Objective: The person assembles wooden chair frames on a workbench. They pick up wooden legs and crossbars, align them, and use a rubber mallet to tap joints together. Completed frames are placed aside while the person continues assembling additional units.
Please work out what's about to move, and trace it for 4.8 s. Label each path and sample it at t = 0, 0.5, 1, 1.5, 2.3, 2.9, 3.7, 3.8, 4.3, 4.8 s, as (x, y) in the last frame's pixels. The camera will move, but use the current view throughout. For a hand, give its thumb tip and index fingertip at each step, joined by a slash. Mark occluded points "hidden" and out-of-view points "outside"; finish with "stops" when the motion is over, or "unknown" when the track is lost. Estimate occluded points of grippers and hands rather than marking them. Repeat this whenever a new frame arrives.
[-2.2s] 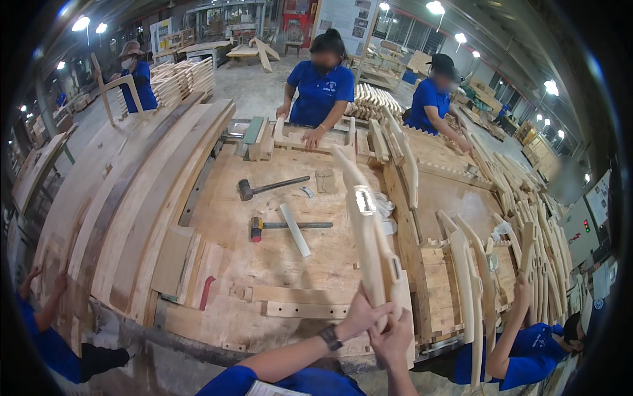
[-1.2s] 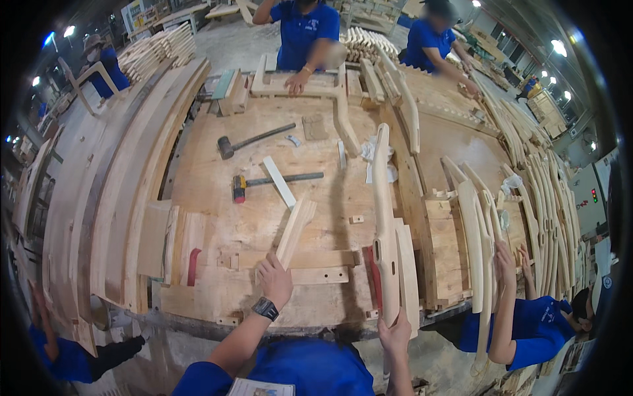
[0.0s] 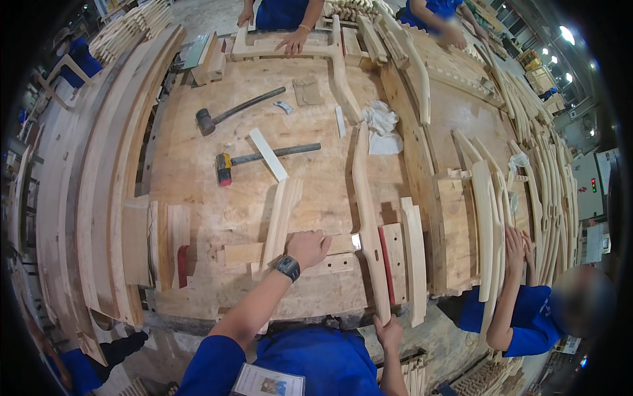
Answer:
long curved wooden chair leg: (369, 230) (367, 224) (368, 214) (364, 224) stops
short wooden chair leg: (279, 226) (279, 226) (283, 228) (263, 241) (210, 289) (210, 288) (216, 292) (215, 292) (214, 294) (217, 297)
left hand: (329, 237)/(316, 242) (333, 238)/(321, 241) (306, 243)/(290, 235) (272, 254)/(263, 243) (222, 300)/(202, 296) (224, 302)/(204, 296) (228, 302)/(212, 300) (227, 304)/(210, 302) (229, 309)/(212, 309) (233, 311)/(215, 309)
right hand: (373, 316)/(387, 319) (374, 314)/(389, 314) (355, 302)/(371, 292) (297, 277)/(293, 235) stops

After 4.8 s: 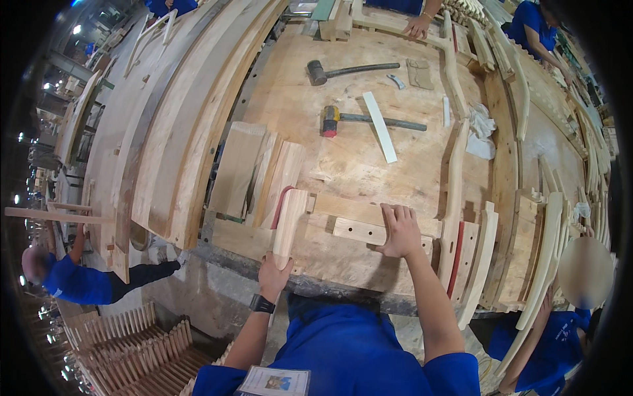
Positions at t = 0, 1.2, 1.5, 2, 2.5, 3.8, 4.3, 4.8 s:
short wooden chair leg: (284, 243) (290, 239) (295, 244) (300, 245) (297, 245) (296, 244) (299, 247) (301, 249)
left hand: (293, 261)/(274, 254) (301, 267)/(278, 254) (304, 267)/(280, 255) (304, 270)/(285, 258) (299, 271)/(283, 258) (299, 275)/(282, 262) (300, 276)/(282, 261) (305, 276)/(285, 262)

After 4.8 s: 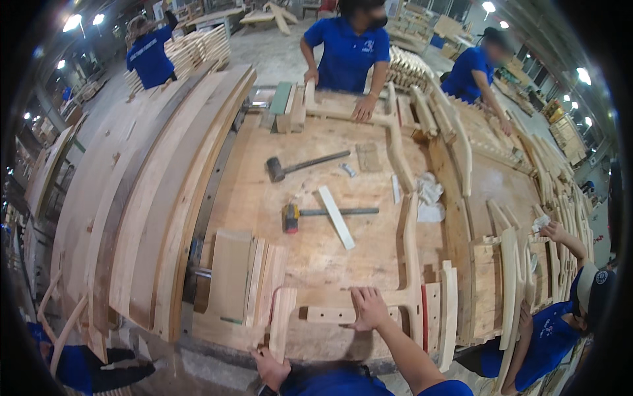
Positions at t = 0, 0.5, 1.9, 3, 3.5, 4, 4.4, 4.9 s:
long curved wooden chair leg: (412, 275) (412, 275) (412, 275) (412, 275) (412, 275) (409, 283) (414, 286) (461, 244)
short wooden chair leg: (279, 335) (280, 330) (277, 325) (282, 323) (275, 324) (273, 332) (262, 316) (190, 330)
flat wooden crossbar: (351, 298) (352, 300) (354, 299) (350, 302) (354, 297) (347, 292) (350, 281) (330, 258)
left hand: (286, 358)/(266, 347) (288, 356)/(268, 342) (286, 355)/(264, 345) (286, 357)/(264, 345) (283, 352)/(259, 340) (277, 361)/(265, 359) (258, 358)/(249, 353) (225, 361)/(209, 348)
right hand: (346, 325)/(354, 288) (343, 325)/(354, 288) (345, 325)/(353, 289) (349, 326)/(353, 289) (345, 320)/(353, 288) (395, 374)/(413, 365) (393, 367)/(402, 365) (406, 344)/(414, 338)

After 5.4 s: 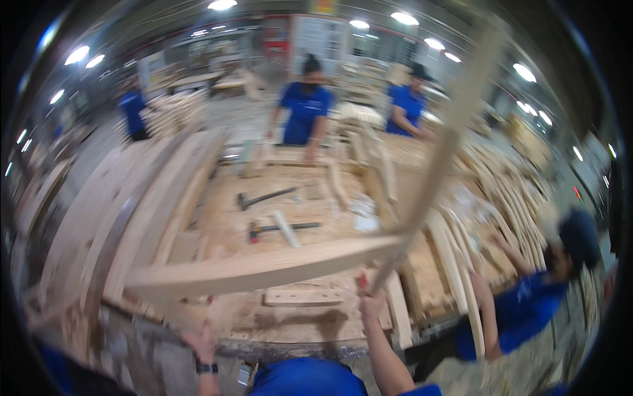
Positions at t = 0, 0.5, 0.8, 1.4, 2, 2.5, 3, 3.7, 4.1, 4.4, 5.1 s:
long curved wooden chair leg: (420, 206) (467, 199) (453, 253) (457, 206) (335, 180) (175, 202) (114, 228) (106, 233) (107, 235) (103, 230) (177, 219)
short wooden chair leg: (168, 309) (177, 288) (183, 295) (160, 239) (115, 247) (56, 266) (58, 281) (57, 280) (57, 273) (55, 265) (173, 234)
flat wooden crossbar: (277, 267) (306, 252) (319, 315) (293, 239) (221, 187) (116, 216) (87, 245) (84, 249) (87, 248) (85, 244) (125, 240)
left hand: (210, 320)/(201, 314) (215, 280)/(203, 274) (208, 251)/(199, 250) (197, 255)/(188, 247) (173, 293)/(158, 284) (122, 329)/(116, 334) (97, 340)/(94, 346) (99, 343)/(96, 350) (95, 342)/(91, 347) (92, 333)/(83, 332) (292, 327)/(289, 331)
right hand: (363, 290)/(371, 280) (362, 245)/(370, 244) (368, 218)/(374, 218) (359, 241)/(366, 239) (339, 289)/(349, 280) (231, 272)/(233, 266) (158, 269)/(165, 267) (153, 271)/(156, 255) (156, 287)/(160, 264) (158, 289)/(164, 268) (321, 335)/(324, 329)

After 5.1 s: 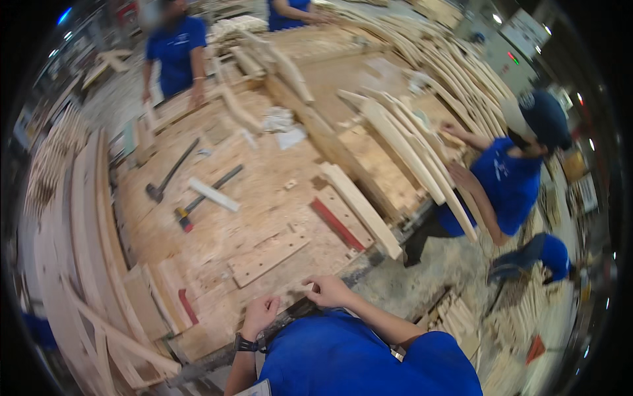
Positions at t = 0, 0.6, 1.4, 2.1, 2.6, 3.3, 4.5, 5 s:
flat wooden crossbar: (361, 208) (318, 196) (265, 246) (259, 253) (248, 256) (248, 256) (263, 253) (262, 256)
long curved wooden chair leg: (420, 153) (420, 153) (420, 153) (416, 159) (413, 153) (287, 206) (329, 208) (319, 206)
short wooden chair leg: (405, 151) (405, 151) (405, 151) (397, 147) (394, 147) (275, 216) (229, 252) (229, 252)
left hand: (278, 300)/(278, 304) (274, 300)/(272, 306) (252, 244)/(248, 242) (255, 241)/(252, 244) (269, 232)/(265, 224) (272, 205)/(289, 191) (275, 233)/(270, 237) (272, 234)/(269, 237)
right hand: (310, 291)/(308, 281) (330, 217)/(339, 200) (265, 257)/(258, 244) (416, 176)/(426, 174) (414, 186)/(423, 177) (354, 280)/(345, 268) (367, 264)/(372, 247) (355, 258)/(370, 252)

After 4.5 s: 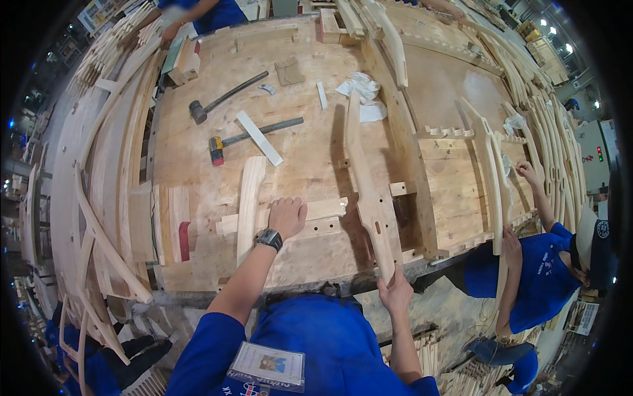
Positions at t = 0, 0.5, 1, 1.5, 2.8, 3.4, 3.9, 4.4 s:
flat wooden crossbar: (283, 216) (280, 218) (280, 218) (285, 219) (286, 213) (283, 214) (291, 217) (296, 218)
long curved wooden chair leg: (370, 203) (358, 196) (356, 200) (358, 198) (350, 185) stops
short wooden chair leg: (248, 208) (248, 208) (248, 208) (248, 208) (202, 263) (210, 261) (215, 266) (216, 267)
left hand: (303, 206)/(297, 208) (301, 206)/(295, 208) (299, 208)/(293, 208) (306, 208)/(299, 207) (213, 271)/(199, 271) (223, 274)/(203, 269) (228, 282)/(214, 281) (230, 285)/(218, 278)
right hand: (380, 280)/(393, 265) (371, 268)/(388, 268) (364, 276)/(374, 279) (371, 277)/(383, 278) (290, 242)/(280, 202) stops

